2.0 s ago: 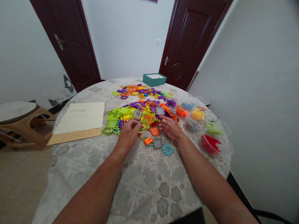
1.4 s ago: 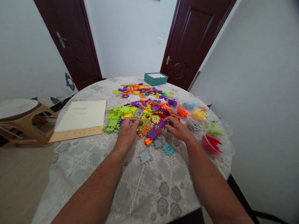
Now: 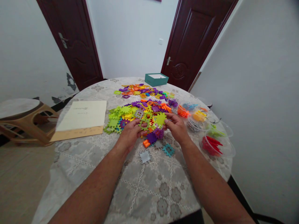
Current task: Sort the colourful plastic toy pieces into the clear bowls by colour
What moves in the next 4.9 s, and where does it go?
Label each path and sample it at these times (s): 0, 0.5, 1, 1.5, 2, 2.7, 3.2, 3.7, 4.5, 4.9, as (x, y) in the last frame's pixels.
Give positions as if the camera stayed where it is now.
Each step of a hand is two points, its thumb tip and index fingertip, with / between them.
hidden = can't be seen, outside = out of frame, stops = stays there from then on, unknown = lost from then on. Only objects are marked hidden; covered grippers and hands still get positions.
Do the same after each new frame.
lime green solid tile: (160, 119) (144, 123) (139, 123) (141, 124) (139, 123) hidden hidden hidden hidden hidden
lime green lattice tile: hidden (156, 125) (155, 126) (148, 127) (143, 126) (137, 123) (138, 126) stops
left hand: (144, 127)/(143, 121) (145, 129)/(146, 123) (141, 127)/(140, 121) (148, 128)/(148, 124) (144, 129)/(142, 120) (140, 127)/(138, 119) (139, 130)/(138, 120) stops
right hand: (165, 120)/(164, 115) (162, 122)/(159, 117) (159, 125)/(159, 123) (152, 126)/(152, 124) (155, 128)/(153, 127) (153, 130)/(151, 126) (151, 133)/(150, 131) (151, 132)/(151, 131) (152, 131)/(153, 131) (159, 126)/(158, 126)

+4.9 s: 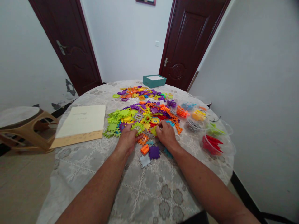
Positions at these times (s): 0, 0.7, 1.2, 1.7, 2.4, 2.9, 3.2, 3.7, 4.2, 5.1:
lime green lattice tile: (138, 128) (142, 127) (144, 130) hidden hidden hidden hidden hidden hidden hidden
lime green solid tile: (154, 131) (155, 121) (149, 123) (143, 129) (144, 127) (153, 123) (171, 113) (226, 119) (216, 128) (216, 128)
dark purple solid tile: (154, 152) (154, 152) (154, 152) (154, 152) (154, 152) (154, 152) (154, 152) (154, 152) (154, 152) (154, 145)
left hand: (140, 132)/(138, 123) (143, 129)/(141, 121) (143, 129)/(143, 122) (145, 127)/(145, 125) (147, 129)/(146, 119) (149, 128)/(147, 117) (138, 123)/(138, 118) (146, 127)/(146, 126) (144, 127)/(145, 126) (153, 151)/(160, 139)
right hand: (159, 128)/(157, 127) (159, 123)/(159, 121) (155, 129)/(153, 127) (151, 135)/(146, 131) (146, 131)/(148, 123) (155, 126)/(154, 118) (173, 117)/(173, 108) (228, 121)/(228, 115) (225, 121)/(222, 115) (172, 156)/(172, 146)

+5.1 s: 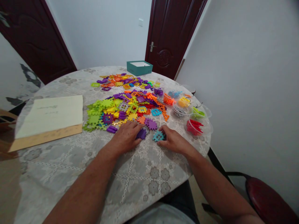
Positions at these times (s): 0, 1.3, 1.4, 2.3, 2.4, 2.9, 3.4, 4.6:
light blue lattice tile: (158, 136) (155, 113) (154, 113) (126, 115) (125, 116) (127, 119) (131, 121) (167, 90)
bright blue lattice tile: (156, 112) hidden hidden (156, 111) (155, 111) (153, 109) (130, 118) (168, 89)
dark purple solid tile: (142, 134) (133, 124) stops
left hand: (141, 139)/(147, 128) (134, 125)/(133, 118) (134, 125)/(133, 119) (127, 114)/(125, 113) (126, 114)/(124, 113) (125, 116)/(124, 116) (136, 121)/(135, 115) (132, 116)/(131, 116)
right hand: (160, 142)/(159, 133) (157, 113)/(157, 110) (156, 113)/(156, 109) (157, 114)/(157, 113) (157, 115)/(157, 114) (152, 115)/(151, 114) (135, 130)/(131, 123) (170, 94)/(168, 91)

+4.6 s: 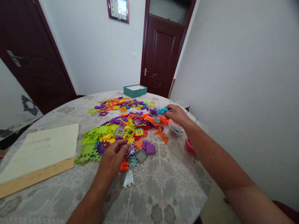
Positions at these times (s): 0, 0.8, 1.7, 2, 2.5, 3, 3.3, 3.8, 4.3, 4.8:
light blue lattice tile: (163, 111) (170, 113) stops
bright blue lattice tile: (163, 110) (171, 111) stops
purple solid tile: (149, 147) (149, 147) (150, 144) (142, 147) (146, 143) (127, 145) (114, 142) (118, 143) (127, 147) (129, 147)
dark purple solid tile: (131, 150) (131, 150) (131, 150) (131, 150) (129, 149) (128, 155) (130, 154) (139, 140) (135, 144) (130, 145)
grey solid tile: (141, 156) (141, 156) (148, 152) (146, 158) (143, 168) stops
left hand: (130, 143)/(129, 142) (123, 143)/(123, 143) (127, 145)/(127, 143) (133, 147)/(132, 143) (128, 146)/(128, 143) (125, 145)/(122, 138) (113, 142)/(107, 139) (119, 144)/(118, 139) (128, 153)/(128, 143) (132, 149)/(130, 142)
right hand: (165, 115)/(163, 113) (175, 106)/(172, 104) (152, 151)/(147, 139) (145, 155)/(139, 140) (143, 150)/(141, 136) (136, 156)/(132, 142) (134, 159)/(129, 149) (145, 142)/(142, 141) (142, 147)/(139, 145) (137, 154)/(133, 150)

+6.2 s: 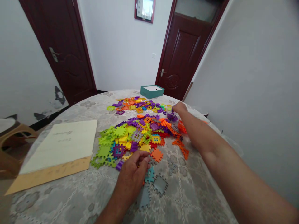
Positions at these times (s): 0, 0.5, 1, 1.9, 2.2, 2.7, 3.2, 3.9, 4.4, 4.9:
purple solid tile: (173, 110) (173, 117) stops
dark purple solid tile: (174, 108) (172, 115) hidden hidden hidden hidden hidden hidden hidden hidden
grey solid tile: (160, 185) (160, 185) (163, 181) (172, 153) (167, 151) (157, 157) (202, 135) (204, 143) stops
teal open frame tile: (149, 175) (149, 175) (149, 175) (149, 175) (149, 175) (149, 175) (149, 175) (150, 171) (158, 163) (154, 164)
left hand: (150, 157)/(151, 157) (146, 156)/(148, 154) (140, 152)/(141, 149) (149, 166)/(152, 160) (150, 161)/(151, 162) (156, 163)/(153, 159) (143, 153)/(142, 152) (139, 151)/(136, 148) (151, 158)/(148, 152) (156, 160)/(152, 156)
right hand: (173, 109)/(177, 107) (174, 108)/(173, 107) (162, 184)/(159, 173) (176, 150)/(167, 150) (170, 150)/(166, 150) (162, 163)/(157, 155) (202, 139)/(200, 132) (150, 182)/(146, 169) (158, 167)/(152, 160) (159, 162)/(158, 156)

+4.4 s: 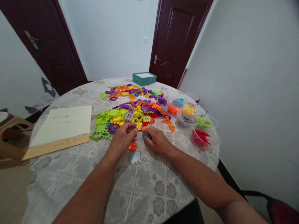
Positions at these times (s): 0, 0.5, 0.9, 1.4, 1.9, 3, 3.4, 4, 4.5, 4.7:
teal open frame tile: (146, 136) (143, 135) (143, 135) (145, 133) (148, 128) (150, 129) (146, 128) (136, 135) stops
left hand: (138, 129)/(137, 127) (143, 130)/(140, 129) (142, 129)/(139, 128) (141, 128)/(139, 131) (142, 130)/(140, 130) (141, 131)/(140, 131) (140, 129)/(139, 126) (134, 134)/(136, 128) stops
right hand: (146, 138)/(141, 133) (146, 132)/(145, 129) (147, 132)/(147, 128) (149, 131)/(148, 127) (153, 126)/(153, 125) (156, 129)/(156, 128) (151, 126)/(151, 126) (148, 123)/(145, 115) (152, 128)/(151, 131) (152, 121)/(150, 119)

